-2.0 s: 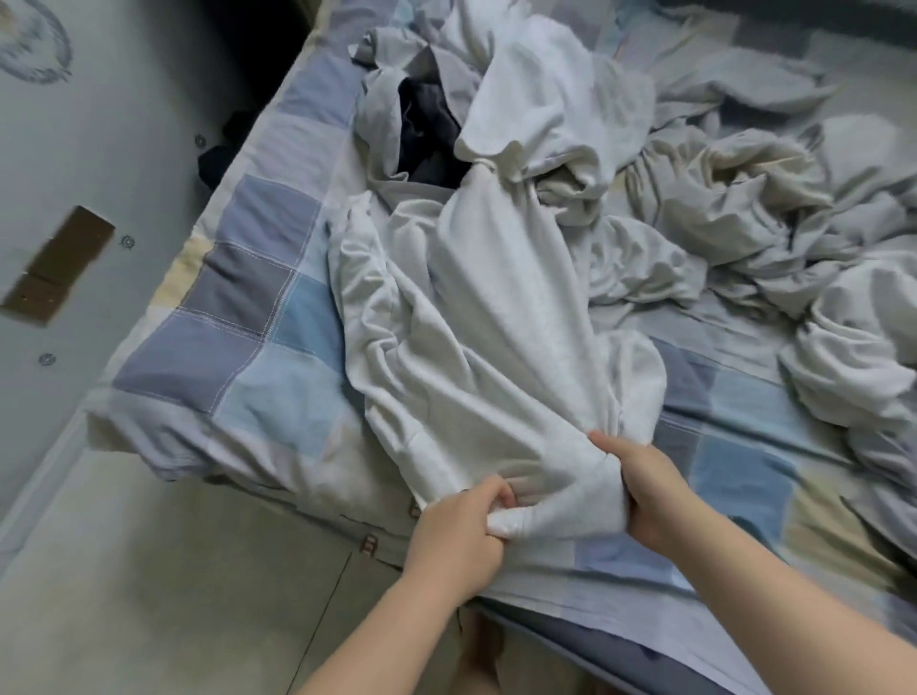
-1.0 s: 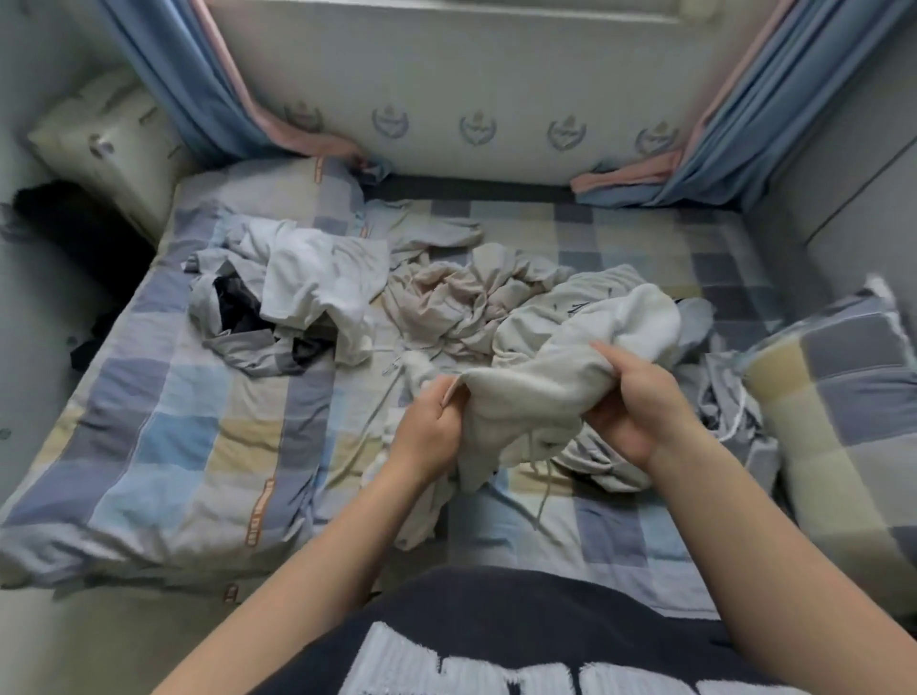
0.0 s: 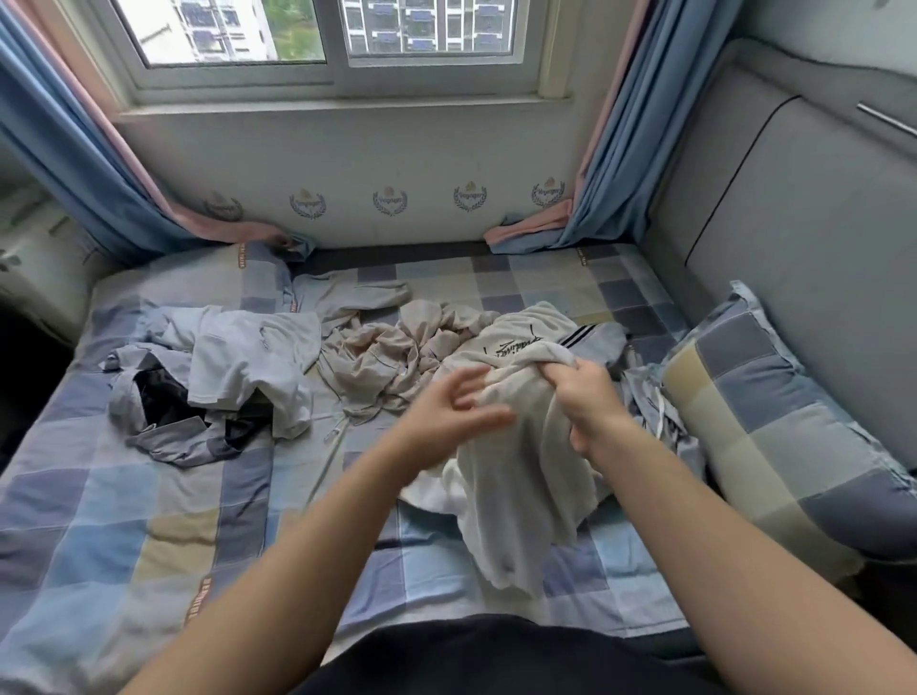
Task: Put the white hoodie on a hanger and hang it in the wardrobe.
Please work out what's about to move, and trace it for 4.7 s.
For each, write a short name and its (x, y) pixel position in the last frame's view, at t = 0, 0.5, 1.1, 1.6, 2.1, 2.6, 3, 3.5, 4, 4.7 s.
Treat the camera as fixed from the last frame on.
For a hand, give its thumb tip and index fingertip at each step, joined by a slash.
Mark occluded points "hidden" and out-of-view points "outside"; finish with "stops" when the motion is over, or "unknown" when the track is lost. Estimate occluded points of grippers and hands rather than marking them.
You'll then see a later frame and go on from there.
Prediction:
white zip hoodie with blue letters: (519, 459) (489, 431) (462, 435) (500, 395) (462, 463) (435, 461) (497, 425) (493, 447) (452, 467) (498, 410)
left hand: (513, 416)/(494, 373) (453, 384)/(457, 369) (447, 344)/(462, 351) (483, 451)/(481, 440) (395, 377)/(420, 368) (363, 352)/(381, 344) (513, 471)/(470, 397) (441, 396)/(454, 410) (436, 333)/(451, 333) (471, 459)/(433, 442)
right hand: (539, 362)/(526, 361) (512, 315)/(508, 314) (511, 375)/(503, 358) (548, 278)/(529, 281) (508, 410)/(515, 386) (499, 417)/(504, 440) (517, 301)/(504, 320) (525, 394)/(556, 348) (494, 438)/(484, 434) (562, 310)/(537, 313)

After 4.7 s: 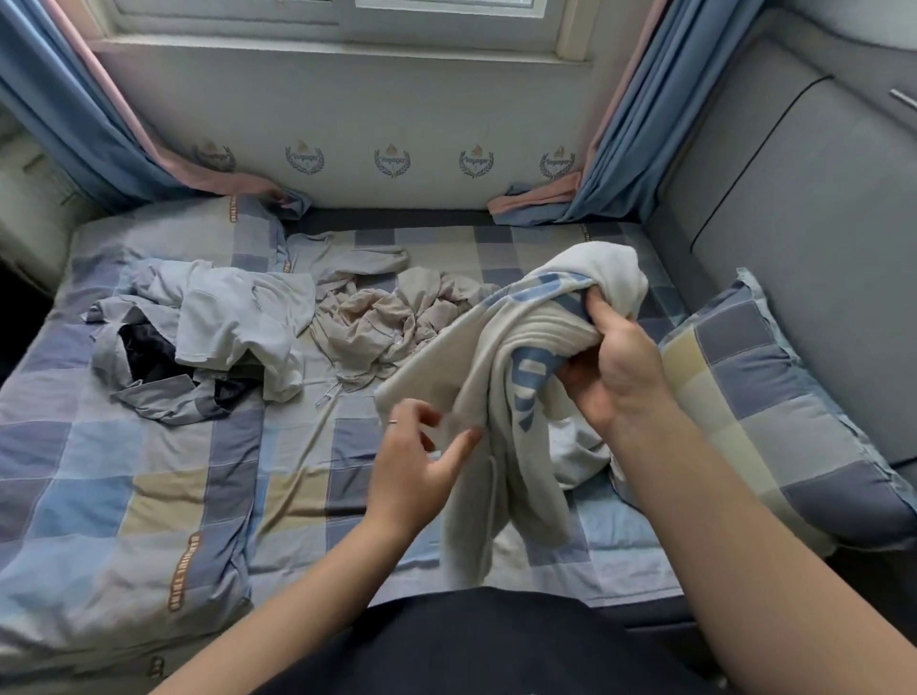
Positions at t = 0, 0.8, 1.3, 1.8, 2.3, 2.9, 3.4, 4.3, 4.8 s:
white zip hoodie with blue letters: (509, 387) (450, 448) (468, 461) (522, 461) (436, 462) outside hidden hidden hidden
left hand: (478, 435)/(437, 415) (400, 333)/(422, 319) (437, 391)/(385, 369) (460, 485)/(468, 477) (353, 379)/(391, 396) (311, 476)/(327, 486) unknown
right hand: (585, 287)/(555, 288) (506, 436)/(551, 418) (504, 392)/(497, 381) (613, 379)/(581, 374) (529, 495)/(498, 484) outside unknown

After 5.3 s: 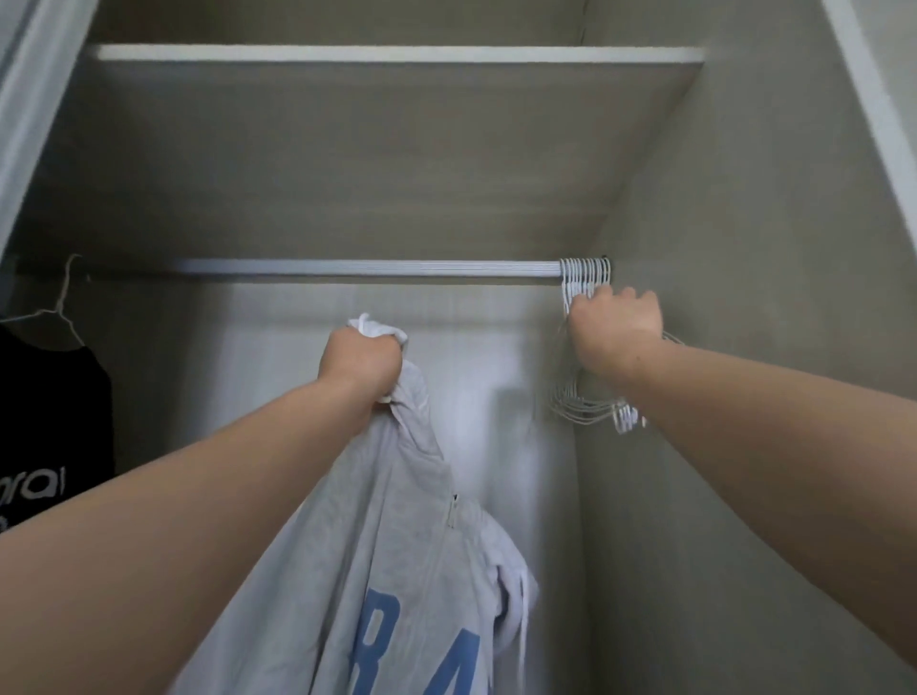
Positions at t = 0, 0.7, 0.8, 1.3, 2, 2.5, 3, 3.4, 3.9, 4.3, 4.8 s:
white zip hoodie with blue letters: (394, 552) (460, 571) (492, 599) hidden hidden hidden hidden hidden hidden hidden hidden
white wire hanger: hidden (603, 262) (638, 229) hidden hidden hidden hidden hidden hidden hidden hidden
left hand: (383, 335)/(395, 332) (434, 307)/(462, 300) (463, 291)/(490, 280) unknown
right hand: (595, 326)/(590, 305) (656, 248)/(657, 254) (707, 230)/(698, 239) unknown

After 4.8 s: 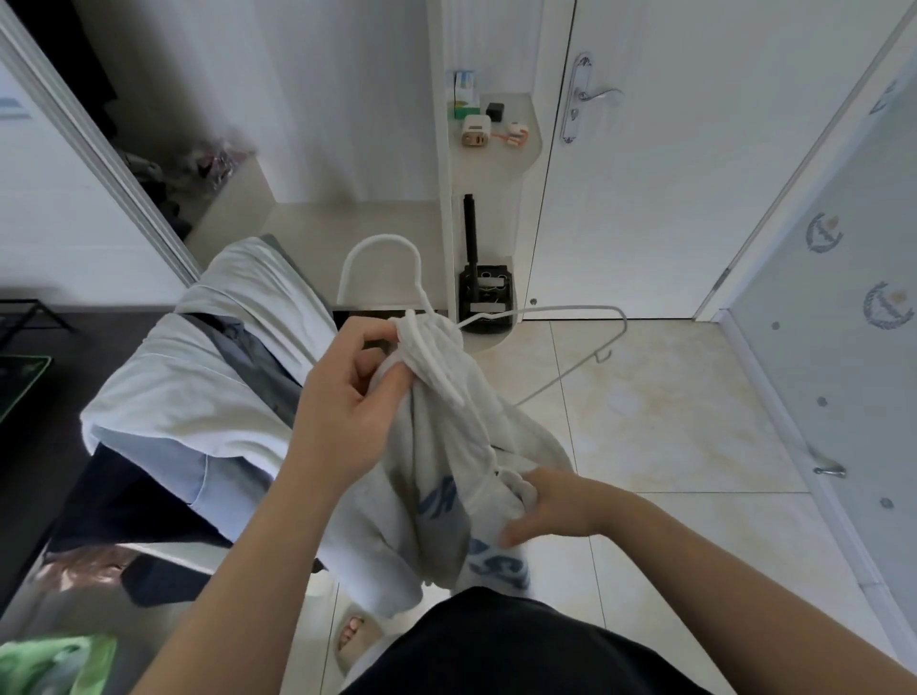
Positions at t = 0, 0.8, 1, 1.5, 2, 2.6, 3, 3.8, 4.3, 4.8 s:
white zip hoodie with blue letters: (444, 480) (466, 481) (480, 492) (480, 466) (489, 464) (462, 438) (476, 425) (462, 418) (449, 396) (452, 354)
white wire hanger: (458, 327) (489, 374) (506, 388) (546, 377) (512, 333) (438, 252) (492, 284) (520, 288) (467, 181) (466, 116)
left hand: (411, 356)/(411, 345) (449, 401)/(431, 411) (459, 408)/(434, 417) (364, 341)/(341, 360) (449, 373)/(425, 340) (371, 290)/(373, 288) (416, 308)/(418, 295) (300, 160)/(308, 222) (376, 203)/(357, 226) (369, 126)/(367, 158)
right hand: (495, 544)/(497, 512) (499, 416)/(474, 384) (471, 417)/(482, 401) (550, 370)/(572, 408) (488, 309)/(526, 363) (622, 356)/(606, 283) (586, 240)/(535, 212) (516, 292)/(538, 330) (545, 203)/(555, 233) (519, 135)/(509, 184)

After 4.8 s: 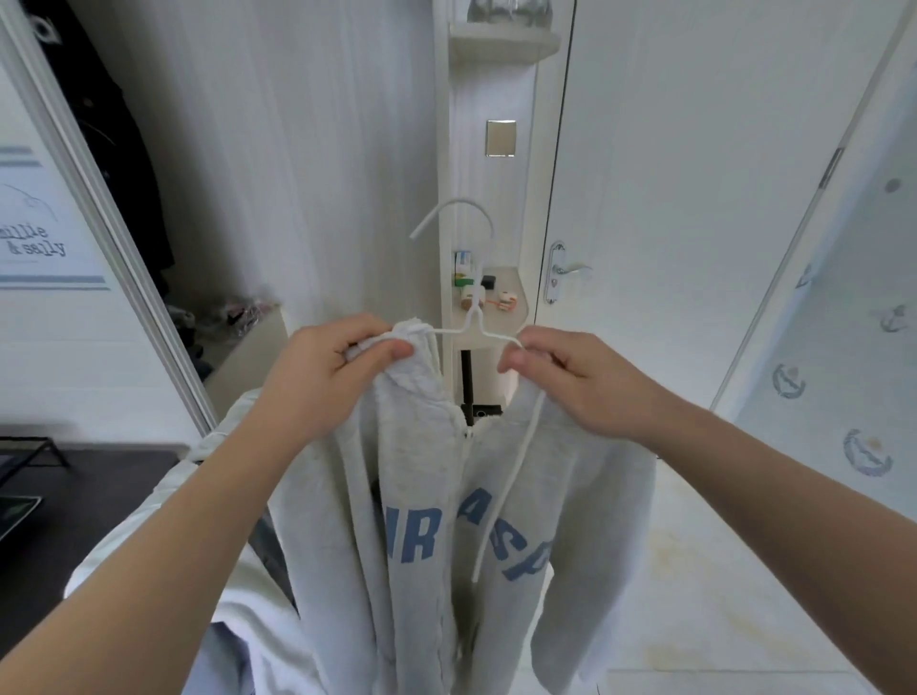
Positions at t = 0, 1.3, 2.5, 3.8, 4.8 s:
white zip hoodie with blue letters: (458, 523) (335, 101) (272, 45) (99, 65) (131, 31)
white wire hanger: (473, 332) outside outside outside outside
left hand: (402, 341)/(395, 357) outside (230, 19)/outside (50, 21)/(54, 14) outside
right hand: (512, 347)/(505, 377) outside outside outside outside

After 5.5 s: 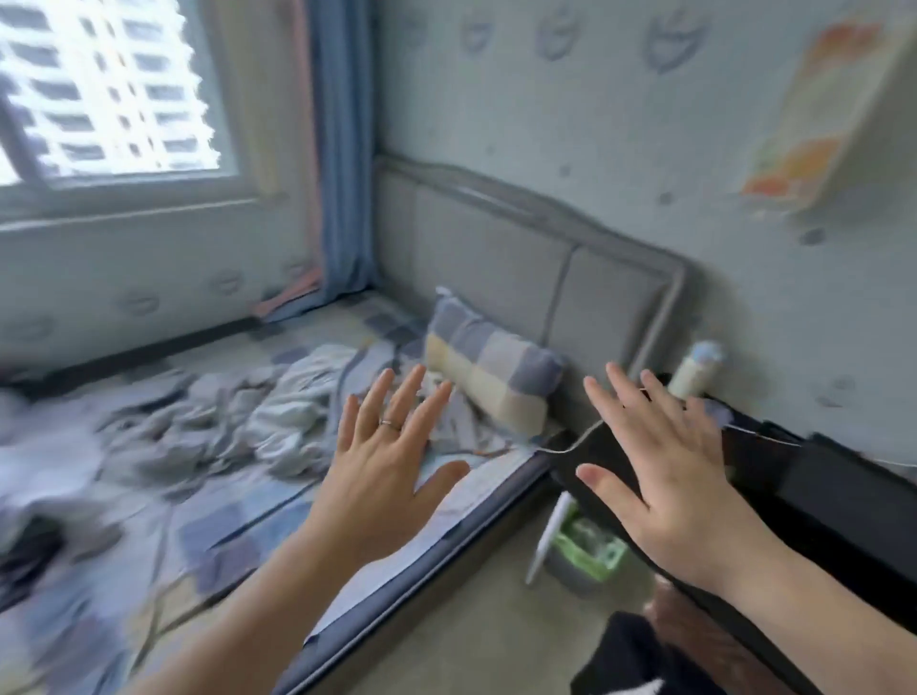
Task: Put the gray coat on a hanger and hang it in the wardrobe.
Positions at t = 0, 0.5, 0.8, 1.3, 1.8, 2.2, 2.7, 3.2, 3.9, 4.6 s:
gray coat with dark stripes: (358, 375) (358, 375) (358, 375) (358, 375) (380, 418) (373, 404) (366, 387) (384, 329) (310, 359) (233, 379)
left hand: (463, 458)/(447, 378) (281, 462)/(254, 434) (294, 449)/(273, 439) (362, 458)/(355, 446) (384, 417)/(382, 404) (382, 433)/(374, 435) (368, 478)/(362, 482) (390, 352)/(389, 360) (279, 337)/(292, 338) (266, 390)/(206, 360)
right hand: (589, 463)/(589, 378) (356, 418)/(356, 387) (359, 400)/(358, 383) (406, 428)/(412, 415) (402, 418)/(417, 406) (396, 408)/(403, 423) (391, 409)/(391, 408) (369, 388)/(373, 392) (335, 354)/(333, 347) (220, 346)/(219, 337)

